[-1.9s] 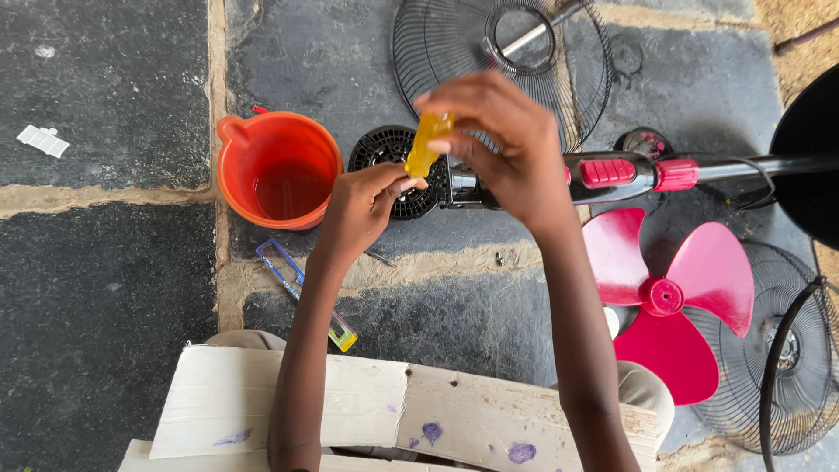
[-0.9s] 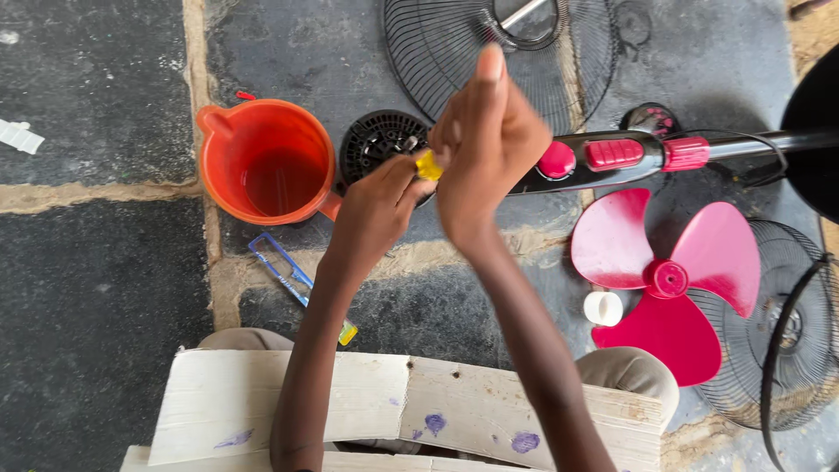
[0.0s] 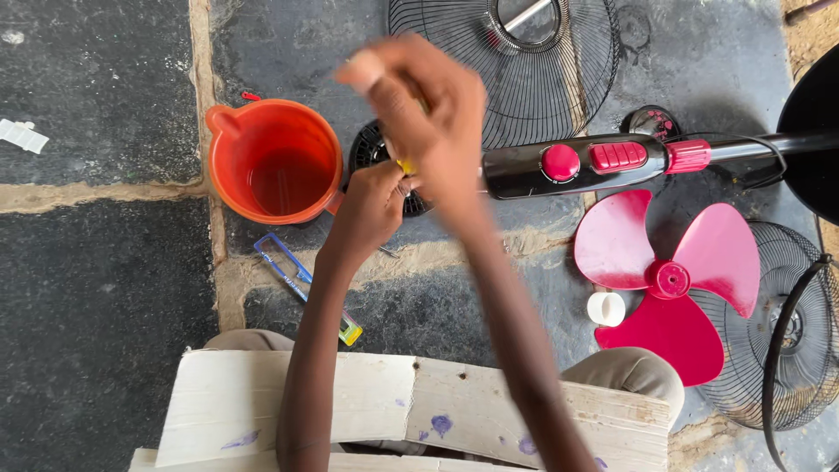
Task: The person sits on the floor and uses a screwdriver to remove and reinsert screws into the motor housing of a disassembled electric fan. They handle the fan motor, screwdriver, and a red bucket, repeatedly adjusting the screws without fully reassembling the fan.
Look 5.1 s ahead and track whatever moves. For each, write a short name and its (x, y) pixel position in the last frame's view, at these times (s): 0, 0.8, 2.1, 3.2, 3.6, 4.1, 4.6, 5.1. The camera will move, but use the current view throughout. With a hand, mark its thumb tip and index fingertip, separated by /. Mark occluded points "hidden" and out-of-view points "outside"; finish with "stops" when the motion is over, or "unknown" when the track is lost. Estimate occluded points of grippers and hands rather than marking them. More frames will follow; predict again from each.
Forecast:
yellow-handled screwdriver: (408, 163) (422, 158) (430, 140) (432, 129) (434, 129) (437, 131) (441, 132) (461, 174)
left hand: (418, 180)/(424, 173) (425, 180)/(434, 179) (430, 171)/(424, 164) (423, 163)/(423, 127) (451, 131)/(434, 134) (474, 133)/(456, 133) (484, 146)/(471, 120) (481, 161)/(471, 148)
right hand: (384, 65)/(362, 69) (416, 125)/(385, 127) (395, 103)/(447, 83) (423, 130)/(423, 78) (432, 150)/(417, 75) (396, 162)/(444, 109) (438, 131)/(459, 98) (350, 167)/(366, 81)

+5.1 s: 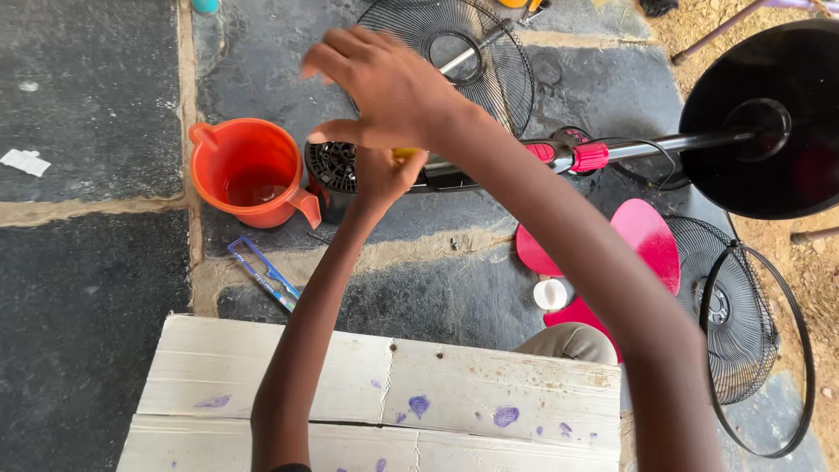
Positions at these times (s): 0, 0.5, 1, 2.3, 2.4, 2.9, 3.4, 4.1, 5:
yellow-handled screwdriver: (402, 152) (377, 129) hidden hidden (352, 128) hidden hidden (370, 145) hidden
left hand: (422, 148)/(413, 139) (397, 153)/(384, 150) (399, 132)/(383, 128) (402, 135)/(372, 102) (384, 126)/(368, 110) (405, 142)/(405, 136) (387, 157)/(380, 145) (395, 150)/(380, 130) (387, 151)/(363, 132)
right hand: (310, 140)/(317, 78) (336, 115)/(336, 134) (381, 60)/(375, 94) (343, 33)/(348, 82) (310, 53)/(319, 88) (349, 64)/(397, 113) (331, 80)/(366, 129) (371, 56)/(375, 107) (324, 89)/(373, 128)

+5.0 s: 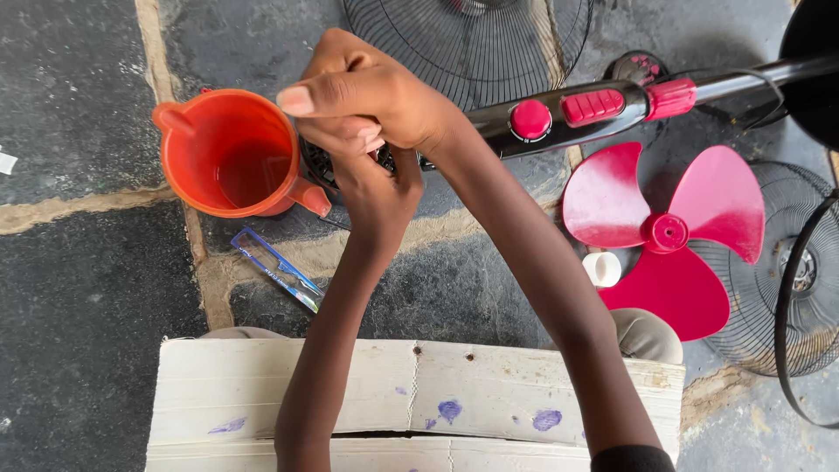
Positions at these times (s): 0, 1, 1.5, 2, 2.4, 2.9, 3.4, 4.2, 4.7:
yellow-handled screwdriver: hidden (368, 154) (371, 152) (374, 151) (379, 147) (427, 163) (388, 149) (395, 168) (399, 178)
left hand: (399, 138)/(366, 117) (381, 165)/(369, 132) (383, 156)/(377, 141) (397, 151)/(381, 128) (395, 154)/(390, 128) (466, 165)/(443, 118) (410, 148)/(400, 128) (431, 178)/(426, 183) (428, 175)/(415, 176)
right hand: (298, 95)/(376, 136) (325, 39)/(347, 104) (328, 51)/(350, 108) (335, 66)/(356, 128) (353, 30)/(370, 99) (432, 61)/(425, 114) (327, 144)/(300, 154) (383, 101)/(403, 157) (405, 66)/(409, 132)

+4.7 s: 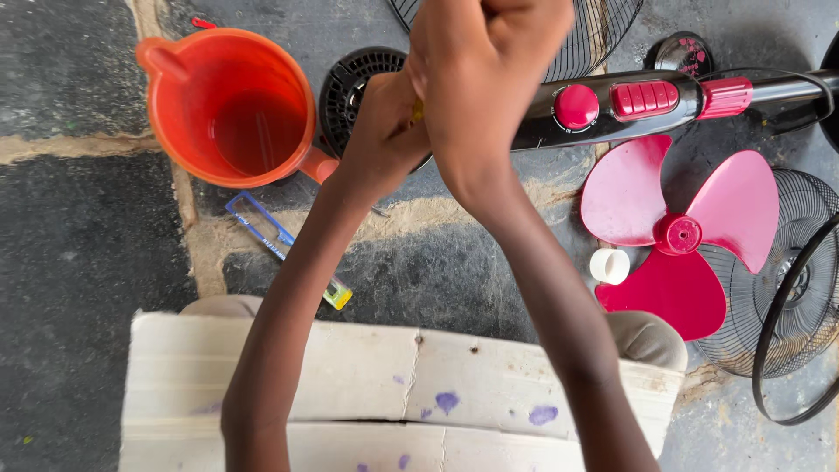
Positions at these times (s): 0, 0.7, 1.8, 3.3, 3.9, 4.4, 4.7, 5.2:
yellow-handled screwdriver: (418, 111) (437, 107) (390, 92) (394, 92) (392, 95) (416, 124) (470, 187) (411, 213)
left hand: (448, 114)/(432, 114) (446, 115)/(434, 83) (401, 96)/(399, 70) (393, 101)/(403, 99) (396, 101)/(404, 82) (398, 125)/(412, 108) (418, 180)/(429, 166) (413, 232)/(423, 230)
right hand: outside/(442, 49) (394, 51)/(393, 54) outside/(419, 42) outside/(409, 55) outside/(430, 66) (484, 19)/(473, 99) (583, 135)/(542, 133) (519, 192)/(519, 185)

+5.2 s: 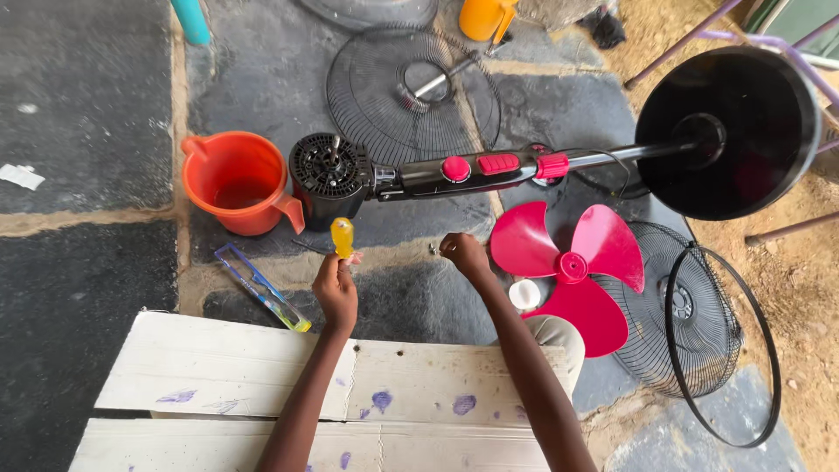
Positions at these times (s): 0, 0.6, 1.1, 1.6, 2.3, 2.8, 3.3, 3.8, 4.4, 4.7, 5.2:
yellow-handled screwdriver: (342, 241) (324, 233) (354, 244) (351, 243) (269, 239) (250, 244) (238, 248) (245, 258) (269, 289) (207, 192) (295, 165)
small metal screw: (434, 249) (434, 249) (434, 249) (444, 246) (426, 273) (412, 294) (413, 297) (414, 300) (411, 255) (381, 239) (329, 209)
left hand: (346, 256)/(353, 254) (336, 248)/(343, 249) (351, 258)/(358, 260) (348, 261)/(354, 261) (290, 254)/(299, 253) (281, 260)/(290, 262) (277, 260)/(284, 263) (264, 277)/(280, 276) (298, 271)/(288, 289) (241, 177)/(250, 191) (295, 165)/(297, 158)
right hand: (444, 251)/(442, 246) (437, 249)/(436, 248) (435, 247)/(437, 247) (436, 247)/(438, 241) (402, 276)/(401, 273) (408, 279)/(410, 282) (410, 287)/(407, 286) (394, 291)/(387, 285) (392, 222)/(390, 214) (329, 139)/(318, 113) (308, 159)/(300, 134)

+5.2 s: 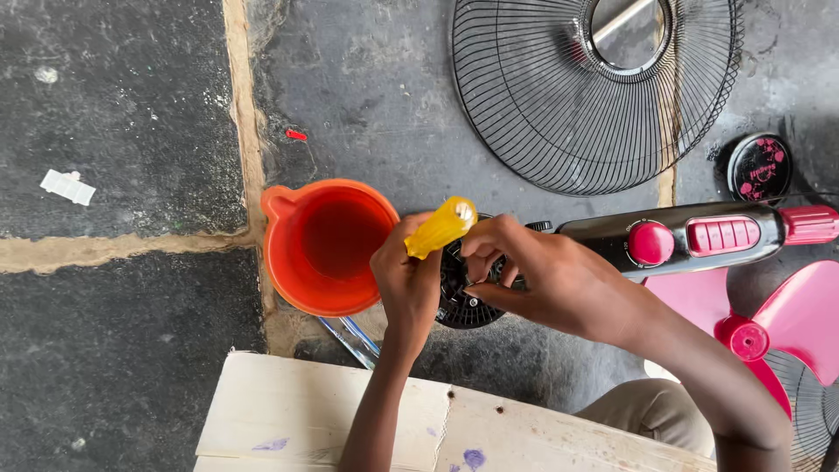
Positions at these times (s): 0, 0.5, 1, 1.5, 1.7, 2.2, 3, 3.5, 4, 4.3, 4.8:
yellow-handled screwdriver: (437, 231) (430, 219) (408, 213) (405, 206) (408, 205) (411, 207) (423, 214) (429, 211) (435, 219) (436, 218) (447, 221)
left hand: (437, 233)/(439, 216) (431, 232)/(438, 220) (423, 226)/(433, 222) (427, 217)/(440, 209) (426, 220)/(434, 220) (430, 217)/(441, 205) (434, 223)/(438, 223) (438, 221)/(440, 225) (443, 221)/(442, 221) stops
right hand: (477, 295)/(471, 245) (463, 281)/(440, 264) (455, 274)/(438, 249) (462, 277)/(447, 252) (464, 277)/(447, 250) (474, 256)/(462, 238) (487, 254)/(477, 240) (496, 255)/(482, 237) (508, 262)/(488, 237) (510, 257)/(489, 234) (522, 225)/(516, 213)

